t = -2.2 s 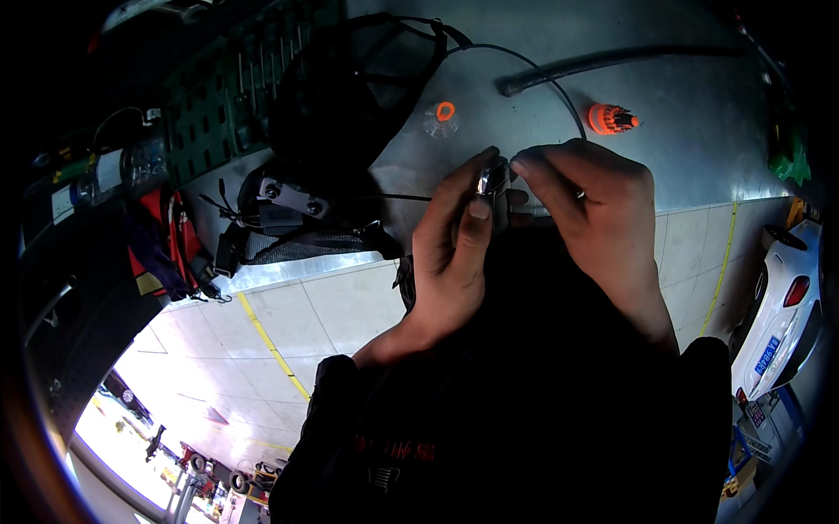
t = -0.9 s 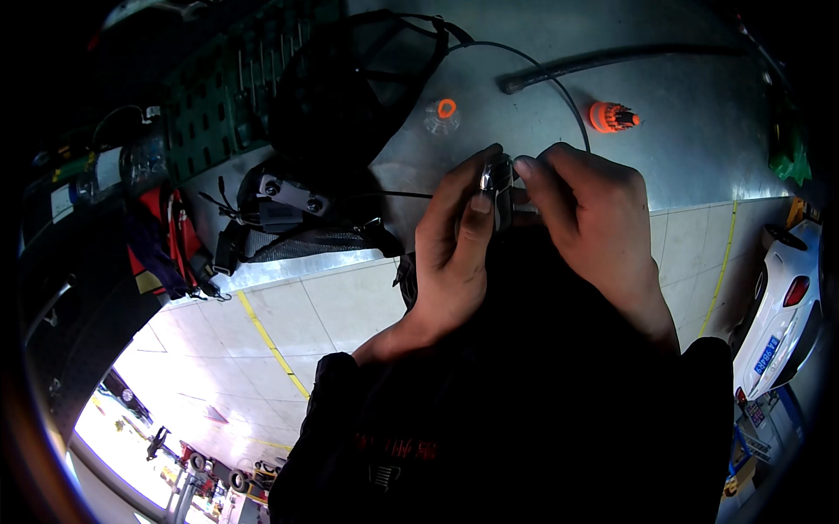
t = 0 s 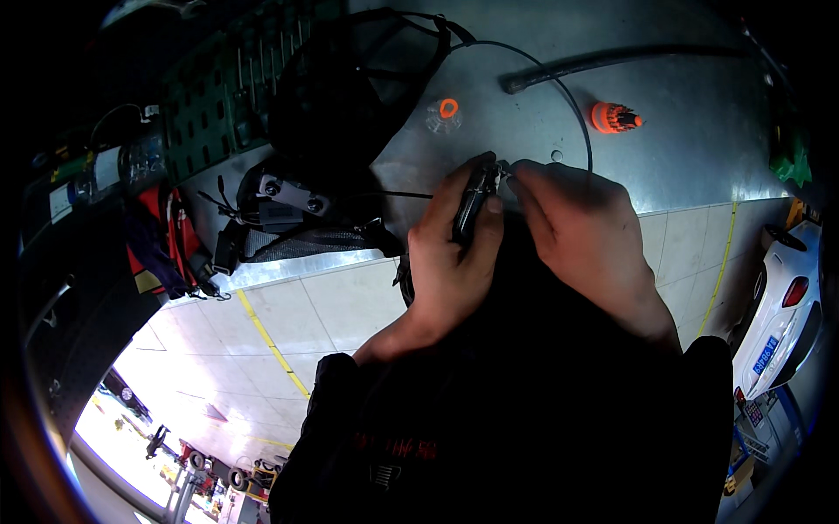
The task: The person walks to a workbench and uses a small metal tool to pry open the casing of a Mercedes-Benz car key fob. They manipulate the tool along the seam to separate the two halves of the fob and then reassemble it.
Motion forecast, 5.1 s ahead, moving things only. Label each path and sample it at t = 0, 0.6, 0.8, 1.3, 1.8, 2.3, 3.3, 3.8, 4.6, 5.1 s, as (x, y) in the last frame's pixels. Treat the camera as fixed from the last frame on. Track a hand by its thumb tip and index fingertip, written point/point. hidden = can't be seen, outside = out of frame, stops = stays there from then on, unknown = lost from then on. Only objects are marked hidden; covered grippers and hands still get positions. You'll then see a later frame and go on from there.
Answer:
black and chrome car key fob: (477, 199) (486, 205) (474, 188) (444, 182) (449, 172) (464, 157) (477, 180) (479, 179) (469, 177) (456, 179)
small metal screwdriver bit: (506, 173) (508, 176) (509, 177) (514, 176) (520, 175) (526, 174) (525, 214) (523, 209) (513, 210) (513, 206)
left hand: (493, 204)/(478, 159) (493, 208)/(495, 160) (485, 189)/(479, 159) (452, 185)/(454, 165) (464, 172)/(462, 144) (513, 185)/(510, 165) (500, 213)/(511, 214) (499, 197)/(515, 200) (486, 195)/(506, 203) (491, 202)/(504, 203)
right hand: (525, 191)/(520, 176) (521, 182)/(514, 186) (524, 174)/(518, 175) (538, 113)/(539, 112) (538, 111)/(539, 110) (546, 181)/(546, 165) (549, 219)/(555, 203) (548, 216)/(554, 201) (534, 224)/(542, 208) (536, 218)/(541, 201)

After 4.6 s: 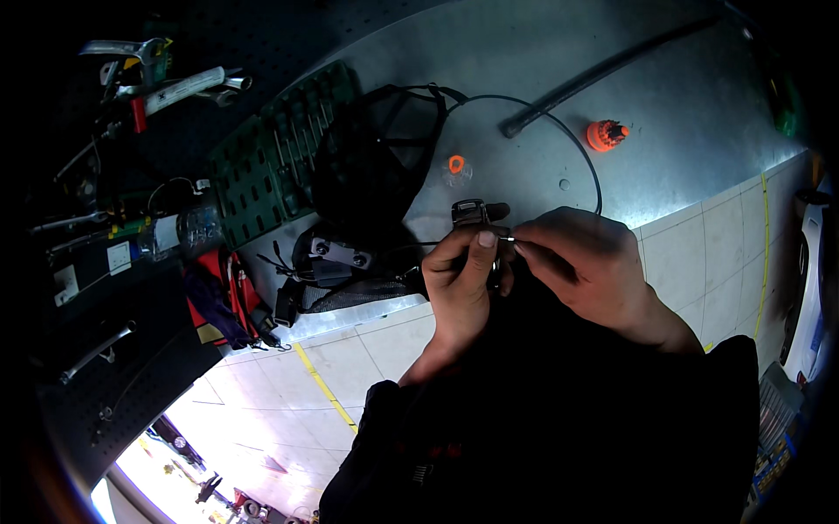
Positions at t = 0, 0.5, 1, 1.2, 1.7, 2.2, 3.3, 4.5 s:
black and chrome car key fob: (469, 220) (461, 224) (474, 227) (497, 249) (497, 234) (501, 236) stops
small metal screwdriver bit: (507, 240) (508, 237) (522, 222) (527, 215) (511, 224) (509, 220) (519, 221) (517, 218)
left hand: (484, 233)/(503, 236) (491, 238)/(503, 236) (500, 244)/(510, 222) (504, 253)/(505, 215) (494, 243)/(486, 195) (506, 252)/(491, 195) (519, 257)/(497, 198) (519, 252)/(496, 195)
right hand: (525, 248)/(527, 234) (527, 243)/(527, 228) (546, 227)/(540, 214) (550, 221)/(545, 205) (530, 232)/(527, 214) (531, 228)/(526, 212) (531, 223)/(544, 219) (535, 215)/(541, 208)

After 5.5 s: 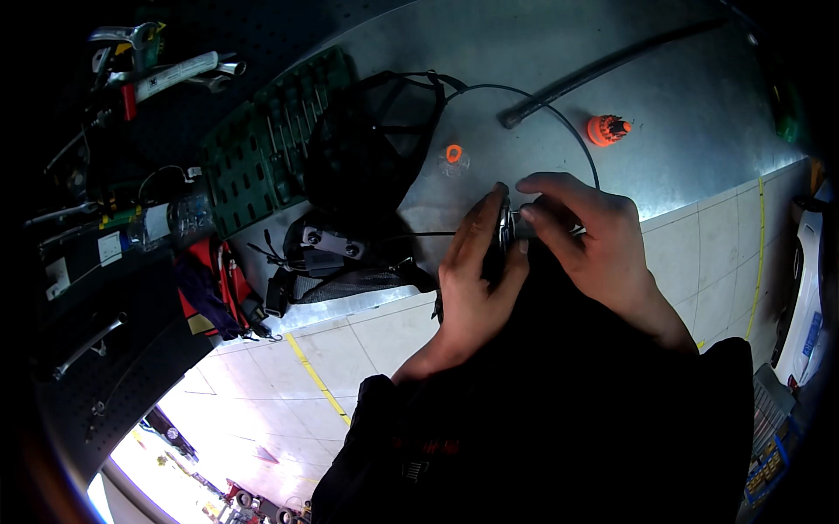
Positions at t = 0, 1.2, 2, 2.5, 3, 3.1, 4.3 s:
small metal screwdriver bit: (516, 212) (523, 217) (512, 219) (516, 219) (514, 220) (514, 220) (507, 226)
left hand: (518, 247)/(495, 188) (515, 247)/(495, 191) (509, 237)/(498, 187) (508, 241)/(494, 190) (504, 244)/(501, 203) (501, 244)/(503, 207) (491, 240)/(495, 198)
right hand: (531, 208)/(535, 200) (537, 228)/(532, 205) (530, 219)/(526, 219) (537, 229)/(534, 210) (537, 238)/(538, 225) (537, 238)/(538, 226) (528, 237)/(528, 226)

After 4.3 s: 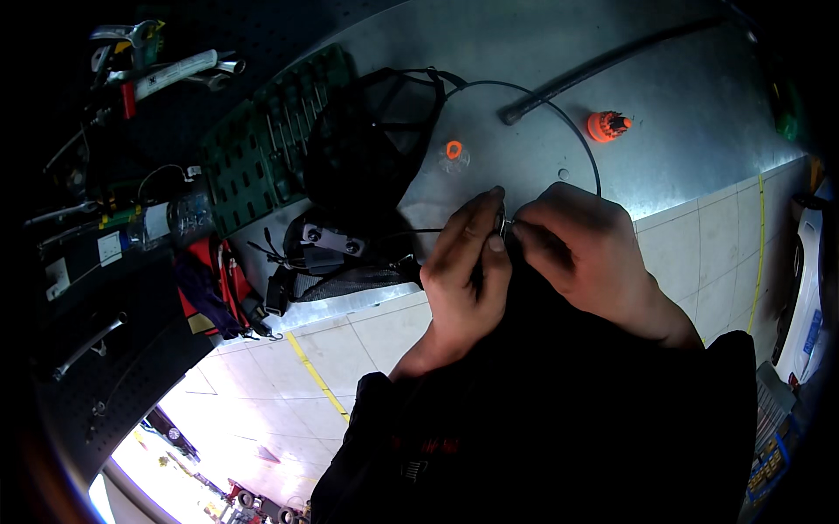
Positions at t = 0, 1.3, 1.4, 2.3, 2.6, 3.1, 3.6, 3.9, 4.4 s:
black and chrome car key fob: (499, 227) (463, 216) (468, 217) (458, 202) (458, 214) (447, 220) stops
small metal screwdriver bit: (509, 221) (539, 146) (541, 142) (534, 201) (514, 240) (507, 260) (486, 274) stops
left hand: (492, 235)/(496, 193) (455, 216)/(461, 186) (448, 204)/(461, 181) (457, 224)/(441, 157) (460, 245)/(434, 157) (445, 249)/(419, 168) (452, 259)/(410, 169) (451, 261)/(408, 169) (466, 289)/(414, 165)
right hand: (529, 232)/(529, 221) (540, 169)/(534, 175) (549, 144)/(545, 143) (540, 194)/(535, 188) (532, 241)/(528, 230) (526, 260)/(522, 248) (506, 277)/(505, 261) stops

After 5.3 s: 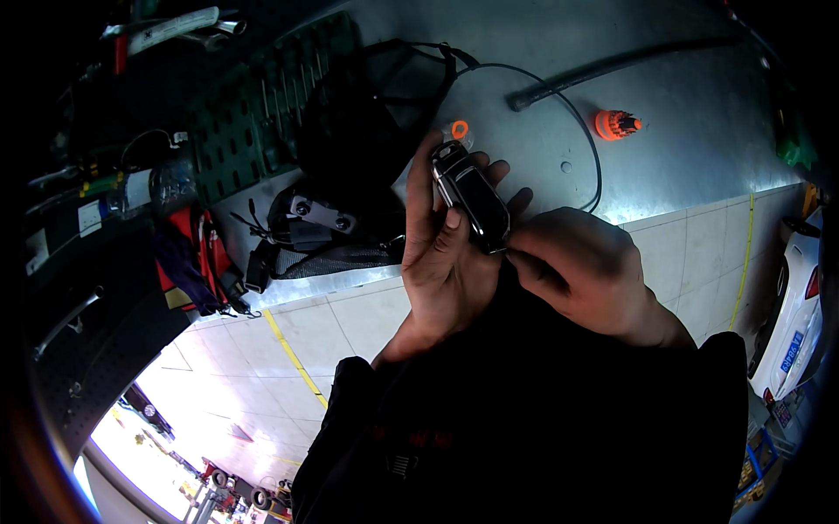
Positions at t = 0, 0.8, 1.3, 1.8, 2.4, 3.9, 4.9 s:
black and chrome car key fob: (471, 198) (484, 201) (485, 200) (483, 201) (479, 194) (485, 199) (488, 198)
small metal screwdriver bit: (502, 249) (510, 257) (509, 253) (508, 249) (513, 246) (509, 244) (520, 248)
left hand: (451, 208)/(427, 139) (474, 218)/(442, 143) (484, 216)/(443, 144) (484, 213)/(445, 145) (477, 203)/(438, 142) (493, 212)/(450, 147) (486, 203)/(449, 143)
right hand: (518, 251)/(523, 238) (519, 258)/(534, 243) (513, 254)/(552, 250) (512, 261)/(527, 242) (527, 252)/(529, 237) (513, 255)/(527, 236) (532, 255)/(542, 242)

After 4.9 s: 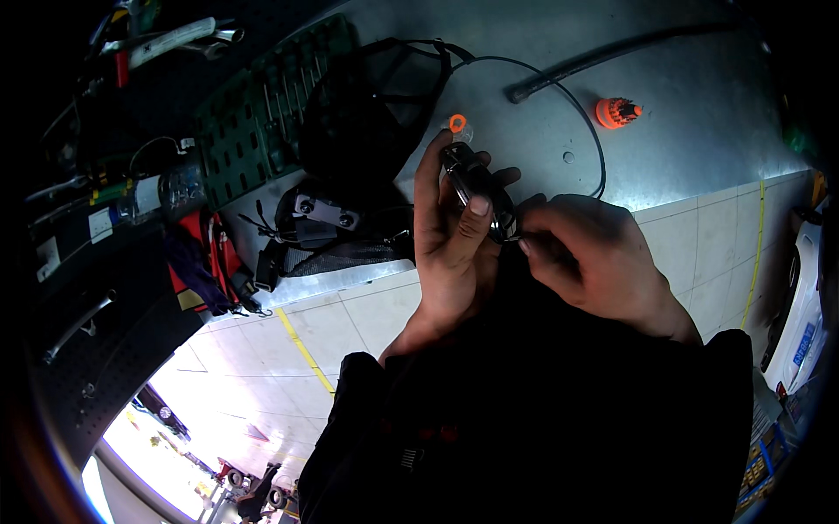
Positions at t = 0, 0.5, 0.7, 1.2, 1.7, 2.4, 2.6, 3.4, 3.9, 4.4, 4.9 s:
black and chrome car key fob: (482, 189) (476, 187) (472, 186) (472, 217) (470, 224) (463, 220) (473, 220) (461, 214) (456, 226) (457, 233) (463, 231)
small metal screwdriver bit: (516, 237) (505, 237) (502, 236) (480, 286) (476, 277) (476, 274) (479, 272) (482, 264) (493, 270) (491, 287) (498, 284)
left hand: (479, 193)/(442, 136) (476, 193)/(438, 138) (471, 189)/(437, 138) (442, 193)/(470, 150) (443, 199)/(468, 162) (448, 193)/(469, 164) (454, 195)/(482, 166) (439, 189)/(459, 152) (399, 197)/(458, 144) (402, 200)/(453, 137) (420, 208)/(441, 139)
right hand: (529, 244)/(538, 230) (522, 238)/(523, 225) (527, 247)/(514, 229) (512, 288)/(498, 272) (521, 292)/(503, 266) (521, 286)/(513, 263) (520, 277)/(513, 261) (508, 269)/(501, 263) (522, 271)/(512, 253) (518, 291)/(510, 277) (520, 292)/(514, 272)

